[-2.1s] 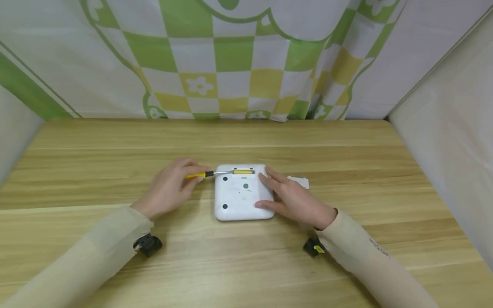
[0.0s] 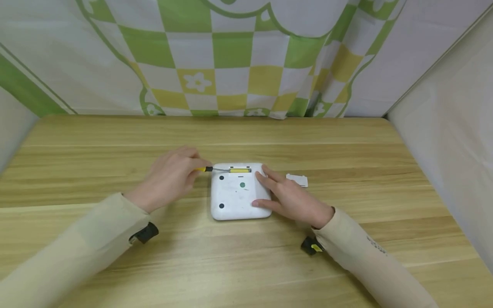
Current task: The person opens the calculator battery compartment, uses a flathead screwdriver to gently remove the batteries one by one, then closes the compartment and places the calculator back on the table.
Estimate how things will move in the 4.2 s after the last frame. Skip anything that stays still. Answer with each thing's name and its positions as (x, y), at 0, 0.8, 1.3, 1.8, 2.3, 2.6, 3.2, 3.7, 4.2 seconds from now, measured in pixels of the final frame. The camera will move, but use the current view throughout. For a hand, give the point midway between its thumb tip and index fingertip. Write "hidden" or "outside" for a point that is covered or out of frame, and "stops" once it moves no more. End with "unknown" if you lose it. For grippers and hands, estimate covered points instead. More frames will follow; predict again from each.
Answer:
yellow-handled flathead screwdriver: (203, 169) (208, 167) (205, 169) (205, 170) (200, 171) (193, 176) (179, 185) (168, 190) (164, 193)
yellow battery: (240, 170) (237, 168) (256, 119) stops
left hand: (198, 169) (207, 165) (202, 169) (202, 169) (196, 169) (186, 177) (176, 184) (165, 190) (163, 193)

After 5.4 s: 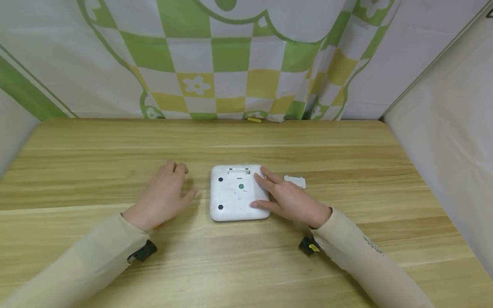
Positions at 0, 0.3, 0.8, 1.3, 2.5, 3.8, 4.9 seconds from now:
white battery cover: (295, 181) (295, 181) (295, 181) (295, 181) (292, 182) (289, 182) (256, 177)
left hand: (186, 180) (206, 183) (223, 193) stops
right hand: (247, 189) (247, 189) (247, 189) (247, 189) (277, 182) (283, 182) (252, 180)

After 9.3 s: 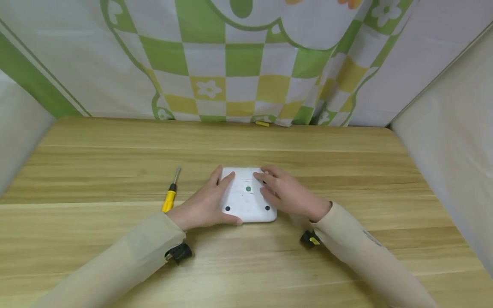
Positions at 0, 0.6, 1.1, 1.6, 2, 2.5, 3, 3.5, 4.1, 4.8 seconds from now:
white calculator: (248, 195) (248, 195) (248, 195) (248, 195) (248, 193) (249, 191) (249, 188) (252, 185) stops
white battery cover: (246, 174) (246, 174) (246, 174) (247, 174) (248, 172) (250, 170) (251, 168) (255, 167) hidden hidden
left hand: (232, 195) (225, 187) (220, 189) (222, 187) (219, 182) (223, 183) (229, 173) (232, 170) (238, 170) (244, 170)
right hand: (251, 182) (253, 186) (254, 186) (254, 185) (254, 184) (253, 181) (249, 176) (245, 170) (247, 165) (250, 165)

